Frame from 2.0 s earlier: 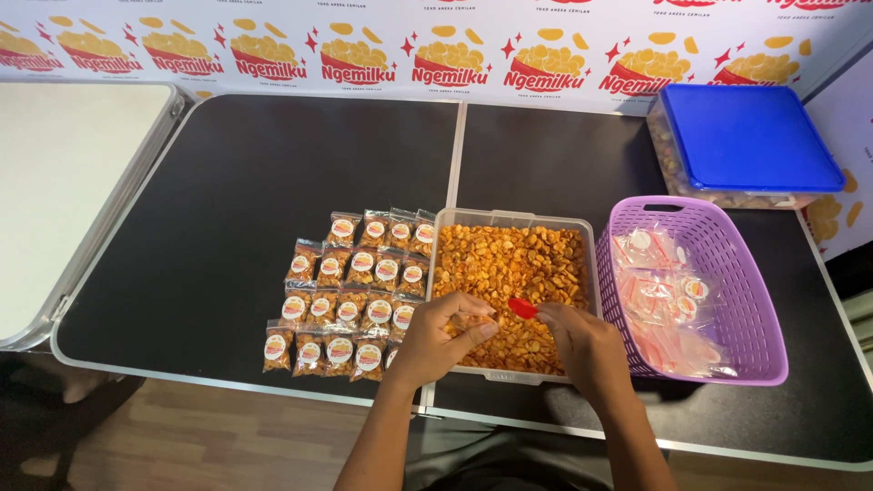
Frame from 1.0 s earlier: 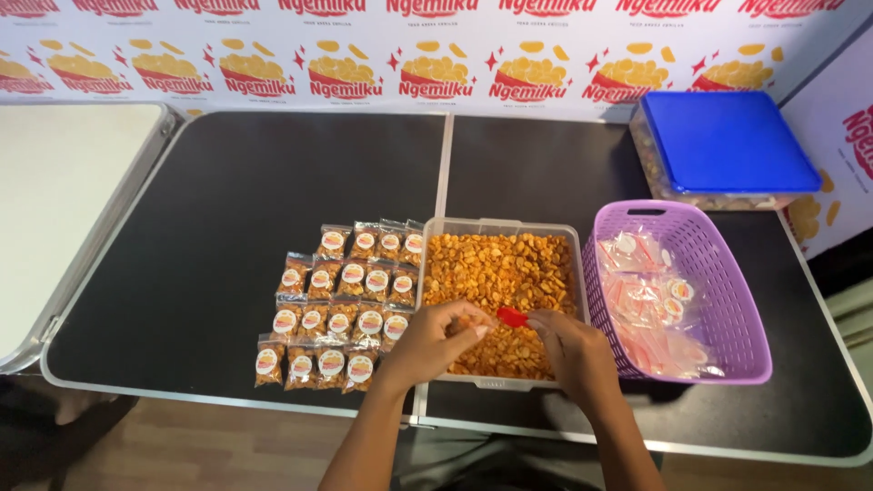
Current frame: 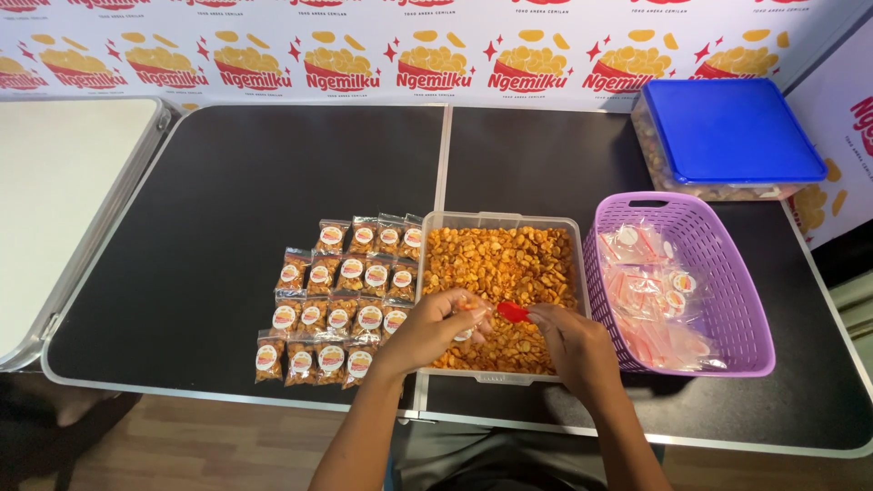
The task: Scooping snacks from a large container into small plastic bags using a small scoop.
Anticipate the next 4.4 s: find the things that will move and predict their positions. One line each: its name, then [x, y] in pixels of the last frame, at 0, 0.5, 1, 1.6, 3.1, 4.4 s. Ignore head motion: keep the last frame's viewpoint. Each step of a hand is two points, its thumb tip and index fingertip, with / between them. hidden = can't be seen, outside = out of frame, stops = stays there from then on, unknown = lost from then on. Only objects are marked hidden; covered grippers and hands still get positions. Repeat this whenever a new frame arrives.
small clear zip bag with round label: [468, 327] [474, 329] [479, 333] [490, 333] [490, 334] [498, 339]
left hand: [479, 311]/[490, 314] [483, 313]/[501, 314] [488, 318]/[502, 318] [496, 309]/[467, 338] [494, 317]/[494, 314] [503, 327]/[506, 324]
right hand: [537, 322]/[530, 310] [536, 322]/[529, 309] [548, 323]/[551, 323] [506, 323]/[502, 318] [499, 323]/[492, 314] [510, 320]/[504, 324]

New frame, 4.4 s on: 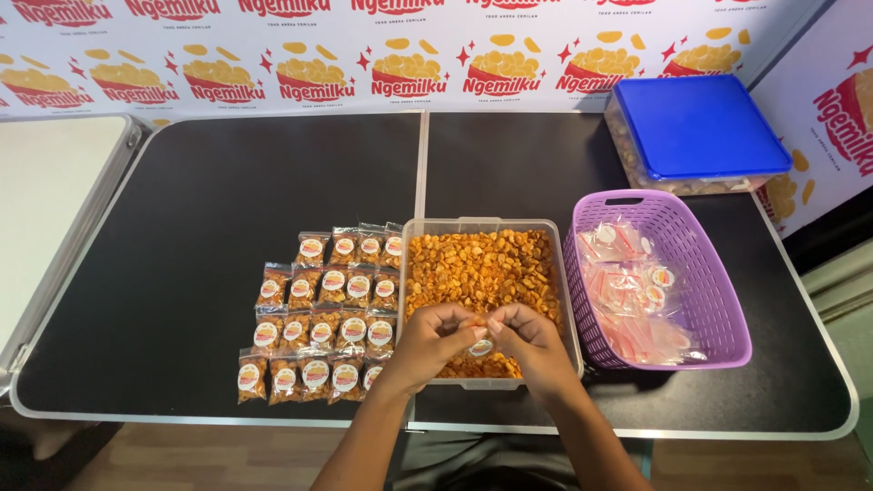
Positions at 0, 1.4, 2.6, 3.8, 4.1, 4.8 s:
left hand: [484, 331]/[487, 328] [485, 330]/[469, 338] [481, 320]/[491, 325] [478, 314]/[487, 302] [483, 322]/[492, 319] [479, 324]/[482, 323]

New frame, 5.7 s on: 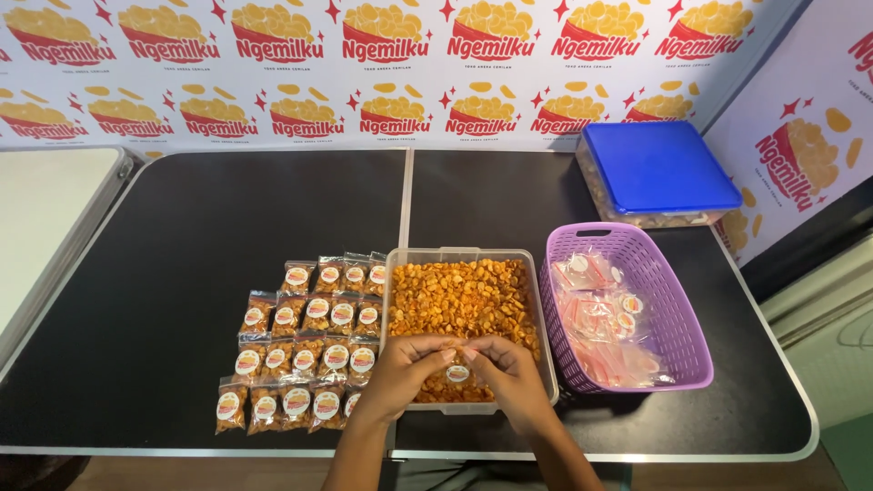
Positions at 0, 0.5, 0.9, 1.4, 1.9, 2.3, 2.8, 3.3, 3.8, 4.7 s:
left hand: [453, 354]/[465, 338] [457, 357]/[461, 354] [454, 348]/[456, 358] [453, 350]/[456, 349] [468, 355]/[472, 347] [453, 352]/[455, 351] [458, 354]/[457, 354] [458, 351]/[443, 364] [456, 351]/[443, 363] [459, 351]/[468, 351]

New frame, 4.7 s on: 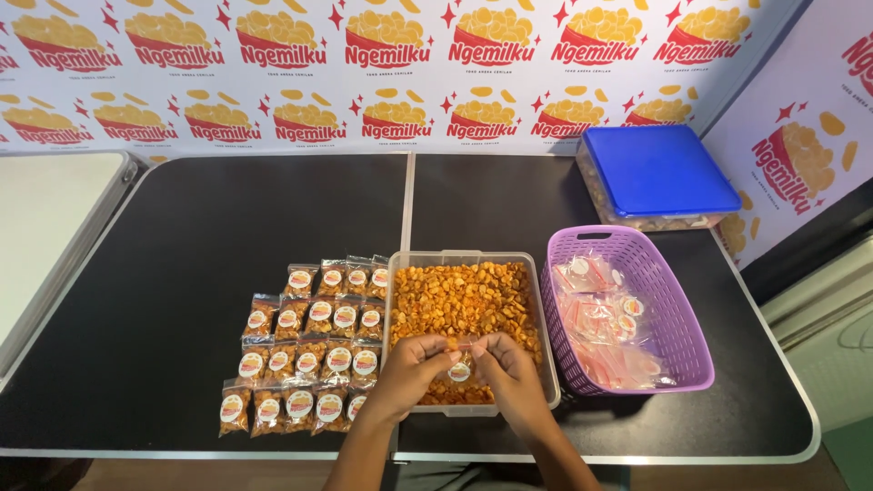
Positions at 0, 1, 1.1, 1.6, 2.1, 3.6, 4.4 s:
left hand: [460, 353]/[468, 353] [455, 343]/[471, 353] [457, 346]/[472, 350] [460, 349]/[468, 348] [460, 358]/[462, 352] [457, 360]/[460, 362] [466, 375]/[459, 347]
right hand: [476, 348]/[473, 358] [463, 353]/[465, 359] [464, 353]/[467, 360] [470, 354]/[465, 359] [466, 359]/[466, 352] [459, 366]/[462, 367] [470, 360]/[471, 366]

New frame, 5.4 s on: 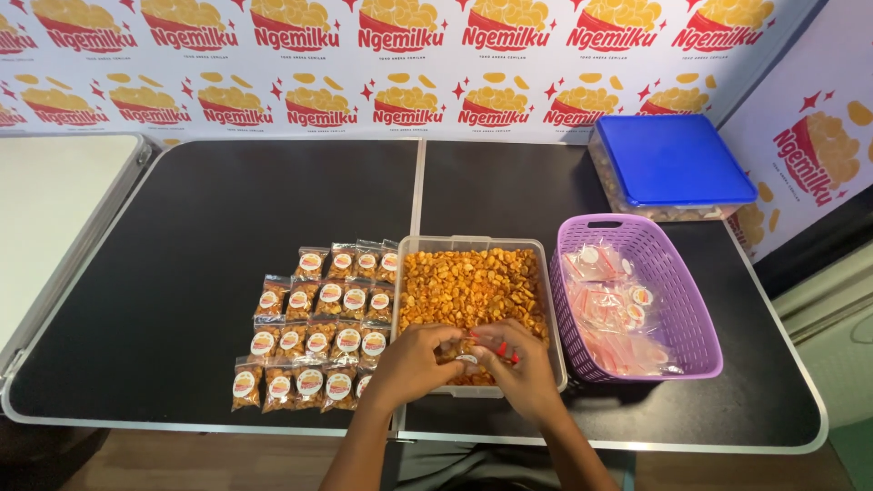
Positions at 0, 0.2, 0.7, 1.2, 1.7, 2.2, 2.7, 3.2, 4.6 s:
small red plastic scoop: [501, 349] [501, 348] [502, 349] [495, 346] [483, 334] [486, 345] [474, 338] stops
small clear zip bag with round label: [461, 355] [461, 356] [460, 357] [463, 359] [462, 352] [387, 283] [263, 249] [279, 258] [285, 256]
left hand: [459, 363]/[454, 362] [465, 366]/[470, 347] [465, 367]/[467, 360] [471, 368]/[475, 349] [478, 363]/[478, 342] [403, 299]/[389, 285] [271, 248]/[260, 249] [284, 255]/[267, 256] [287, 249]/[284, 240]

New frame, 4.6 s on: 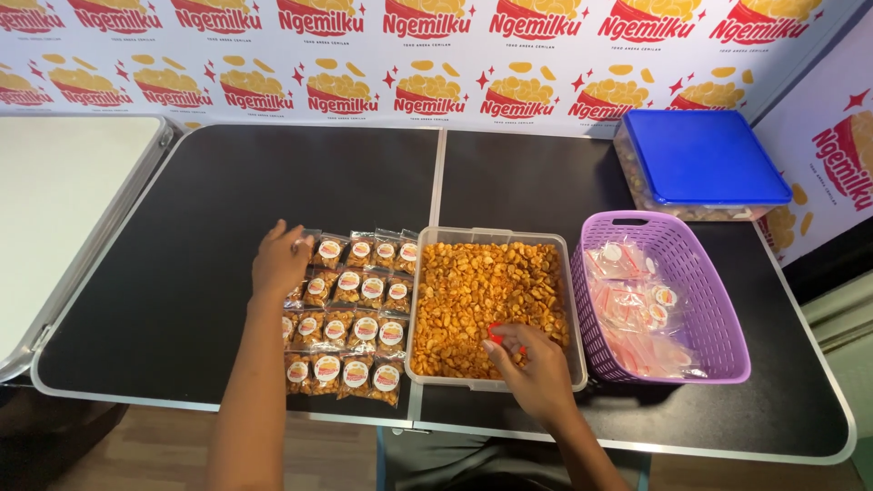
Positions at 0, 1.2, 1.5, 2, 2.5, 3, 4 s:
small red plastic scoop: [506, 338] [514, 335] [541, 339] stops
small clear zip bag with round label: hidden hidden hidden hidden [663, 291] [508, 315] [488, 339]
left hand: [306, 238]/[302, 228] [330, 246]/[326, 236] [419, 280]/[416, 267] [495, 305]/[490, 287] [489, 305]/[485, 287] [513, 359]/[500, 284] [500, 351]/[510, 312]
right hand: [488, 345]/[490, 334] [487, 347]/[488, 337] [562, 335]/[564, 317] [661, 301]/[666, 290] [673, 277]/[679, 276] [539, 334]/[534, 327] [513, 333]/[506, 349]

